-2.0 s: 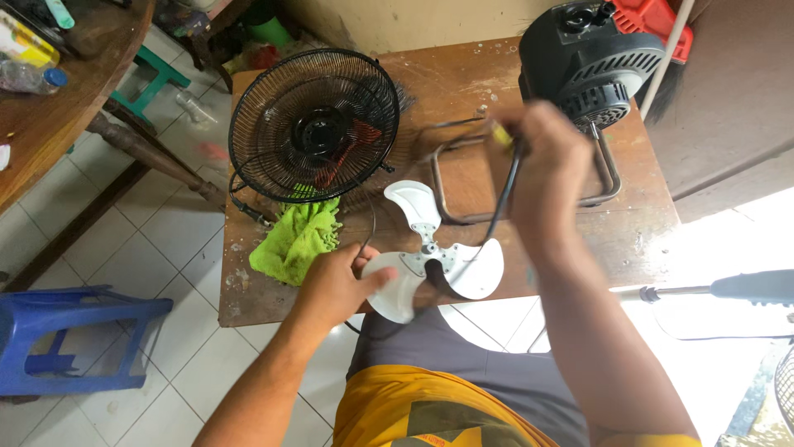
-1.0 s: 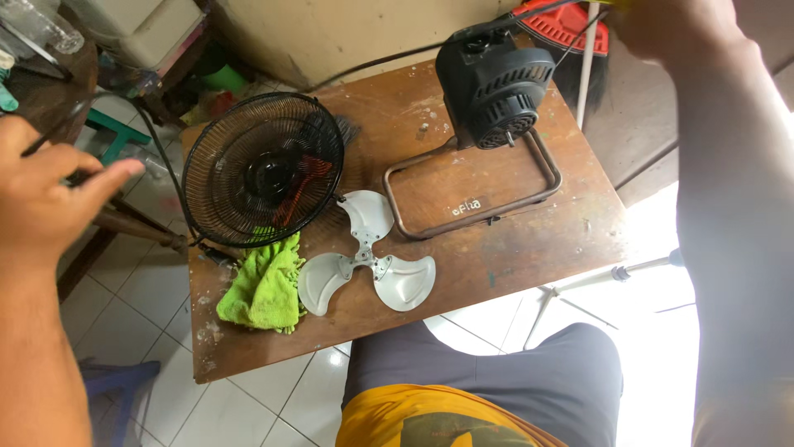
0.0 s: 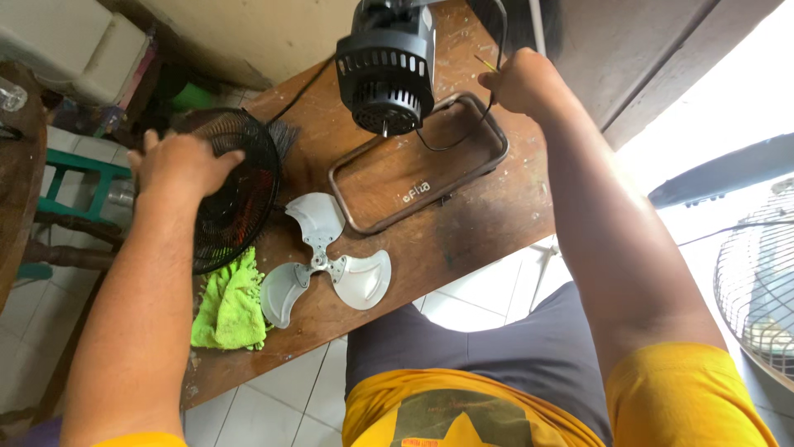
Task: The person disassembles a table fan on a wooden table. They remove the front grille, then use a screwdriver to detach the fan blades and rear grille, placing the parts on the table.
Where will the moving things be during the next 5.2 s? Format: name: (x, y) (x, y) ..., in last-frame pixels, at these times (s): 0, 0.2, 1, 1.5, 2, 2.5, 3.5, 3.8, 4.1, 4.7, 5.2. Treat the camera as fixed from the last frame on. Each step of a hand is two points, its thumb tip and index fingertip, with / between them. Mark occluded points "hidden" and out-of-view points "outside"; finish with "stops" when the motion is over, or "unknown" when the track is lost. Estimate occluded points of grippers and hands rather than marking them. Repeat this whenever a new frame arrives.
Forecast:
yellow screwdriver: (489, 66) (461, 74) (501, 96) (472, 127) (442, 113) (433, 100) (471, 101) (465, 135) (426, 160) (421, 157) (420, 153)
black power cord: (301, 91) (295, 56) (445, 139) (438, 110) (423, 104) (307, 68) stops
left hand: (243, 150)/(207, 140) (283, 90)/(244, 48) (397, 73)/(369, 31) (401, 60)/(366, 23) (344, 87)/(326, 23) (329, 99)/(355, 96) (329, 105)/(360, 91) (330, 114)/(323, 57) (355, 75)/(363, 24) (379, 82)/(358, 23) (378, 84)/(374, 38)
right hand: (481, 81)/(507, 89) (462, 85)/(474, 78) (480, 113)/(471, 102) (466, 121)/(478, 108) (423, 125)/(439, 89) (421, 112)/(413, 117) (441, 132)/(426, 119) (460, 163)/(454, 141) (432, 183)/(425, 168) (434, 166)/(428, 195) (436, 161)/(424, 189)

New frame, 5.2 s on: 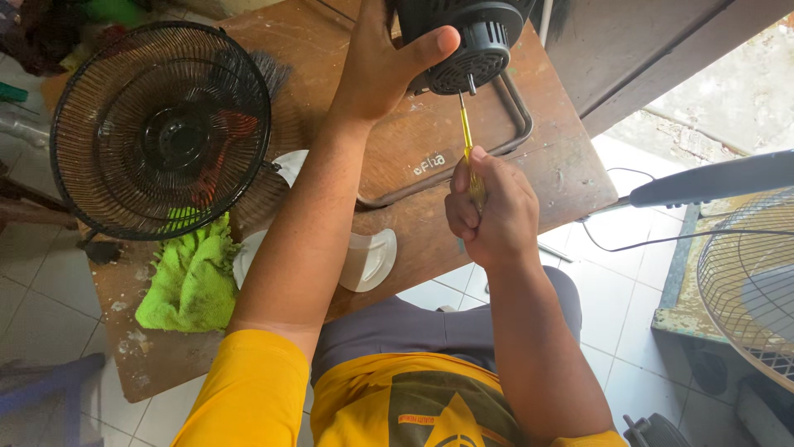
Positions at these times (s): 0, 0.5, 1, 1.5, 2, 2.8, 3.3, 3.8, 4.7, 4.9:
yellow screwdriver: (468, 140) (470, 153) (471, 151) (469, 144) (468, 126) (472, 128) (476, 135) (482, 135) (481, 132) (482, 127)
black fan motor on metal stand: (468, 41) (465, 41) (466, 39) (466, 37) (466, 32) (463, 33) (458, 29) (451, 31) (455, 23) (456, 24)
left hand: (445, 46)/outside (442, 46)/outside (444, 46)/outside (444, 46)/outside (446, 51)/outside (443, 57)/outside (442, 57)/outside (439, 57)/outside (441, 62)/outside (440, 63)/outside
right hand: (485, 151)/(466, 183) (490, 152)/(459, 179) (490, 152)/(463, 178) (485, 141)/(467, 172) (475, 145)/(472, 179) (475, 143)/(469, 172) (483, 149)/(499, 156) (488, 151)/(493, 161) (503, 126)/(465, 149) (498, 129)/(470, 153)

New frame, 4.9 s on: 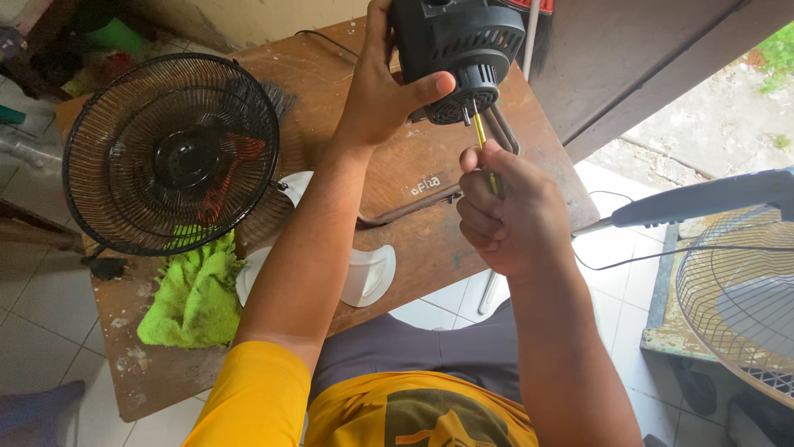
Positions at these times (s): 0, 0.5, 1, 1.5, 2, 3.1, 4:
yellow screwdriver: (483, 147) (492, 134) (487, 140) (496, 142) (492, 128) (501, 147) (494, 138)
right hand: (496, 148)/(472, 169) (505, 137)/(507, 170) (494, 154)/(499, 167) (487, 154)/(514, 160) (502, 151)/(508, 177) (513, 166)/(514, 172) (507, 154)/(496, 168)

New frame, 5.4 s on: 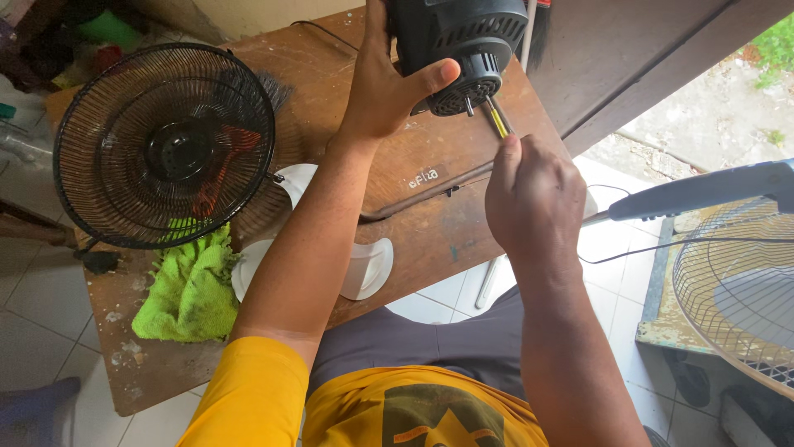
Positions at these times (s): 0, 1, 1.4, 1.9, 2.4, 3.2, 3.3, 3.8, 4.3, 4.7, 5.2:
yellow screwdriver: (499, 123) (504, 135) (504, 137) (449, 143) (457, 157) (457, 135) (463, 140) (456, 127) (459, 137) (462, 135) (463, 145)
right hand: (502, 141)/(514, 166) (503, 146)/(521, 154) (509, 157)/(529, 147) (455, 159)/(444, 184) (473, 147)/(445, 174) (460, 150)/(476, 168) (459, 154)/(481, 161) (470, 151)/(478, 164) (469, 155)/(473, 175) (471, 150)/(479, 162) (471, 163)/(485, 160)

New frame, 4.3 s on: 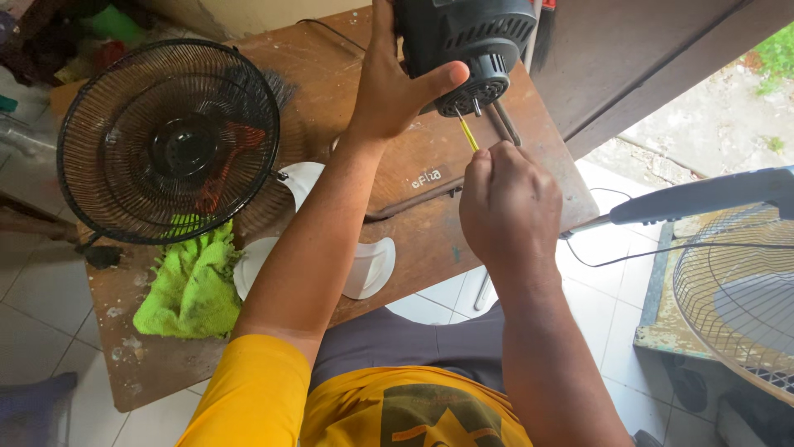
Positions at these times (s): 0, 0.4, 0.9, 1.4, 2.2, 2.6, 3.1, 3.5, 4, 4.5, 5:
yellow screwdriver: (470, 137) (474, 135) (475, 145) (512, 123) (493, 125) (496, 124) (488, 120) (495, 120) (505, 130) (509, 129) (476, 138)
left hand: (460, 84)/outside (461, 81)/outside (462, 80)/outside (458, 79)/outside (477, 45)/(463, 48) (479, 44)/(455, 61) (469, 39)/outside (477, 47)/(447, 3) (477, 41)/(450, 21) (479, 34)/(465, 53) (480, 30)/(472, 38)
right hand: (480, 155)/(483, 175) (482, 150)/(489, 162) (481, 163)/(497, 160) (510, 144)/(521, 147) (504, 141)/(503, 161) (507, 141)/(506, 162) (504, 136)/(493, 161) (497, 143)/(506, 164) (506, 142)/(526, 149) (506, 145)/(531, 147) (482, 156)/(479, 170)

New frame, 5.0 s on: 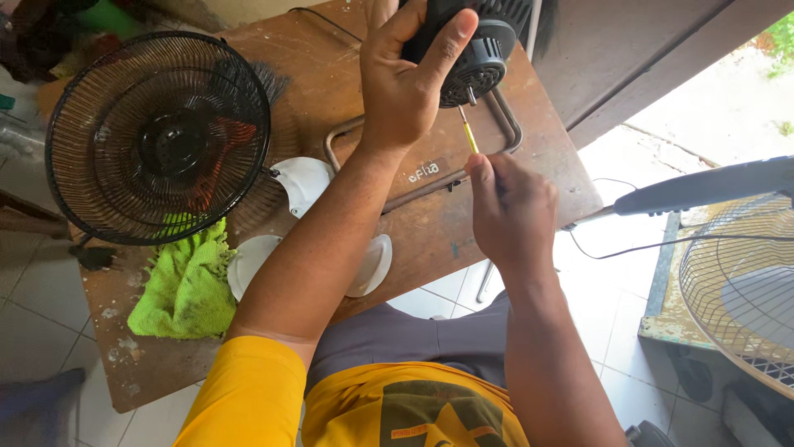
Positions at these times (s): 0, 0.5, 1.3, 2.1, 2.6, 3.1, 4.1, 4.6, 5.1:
yellow screwdriver: (470, 138) (469, 138) (474, 156) (469, 135) (474, 145) (483, 149) (496, 127) (503, 122) (476, 147)
left hand: (470, 27)/(464, 35) (469, 40)/(466, 29) (463, 41)/(460, 41) (466, 41)/(463, 43) (467, 26)/(460, 52) (465, 33)/(465, 33) (478, 53)/outside (479, 53)/outside (465, 43)/(462, 36)
right hand: (476, 157)/(473, 170) (478, 152)/(462, 172) (488, 147)/(458, 175) (478, 150)/(475, 178) (474, 153)/(490, 164) (482, 165)/(494, 177) (513, 140)/(481, 162) (510, 143)/(517, 168) (479, 170)/(485, 183)

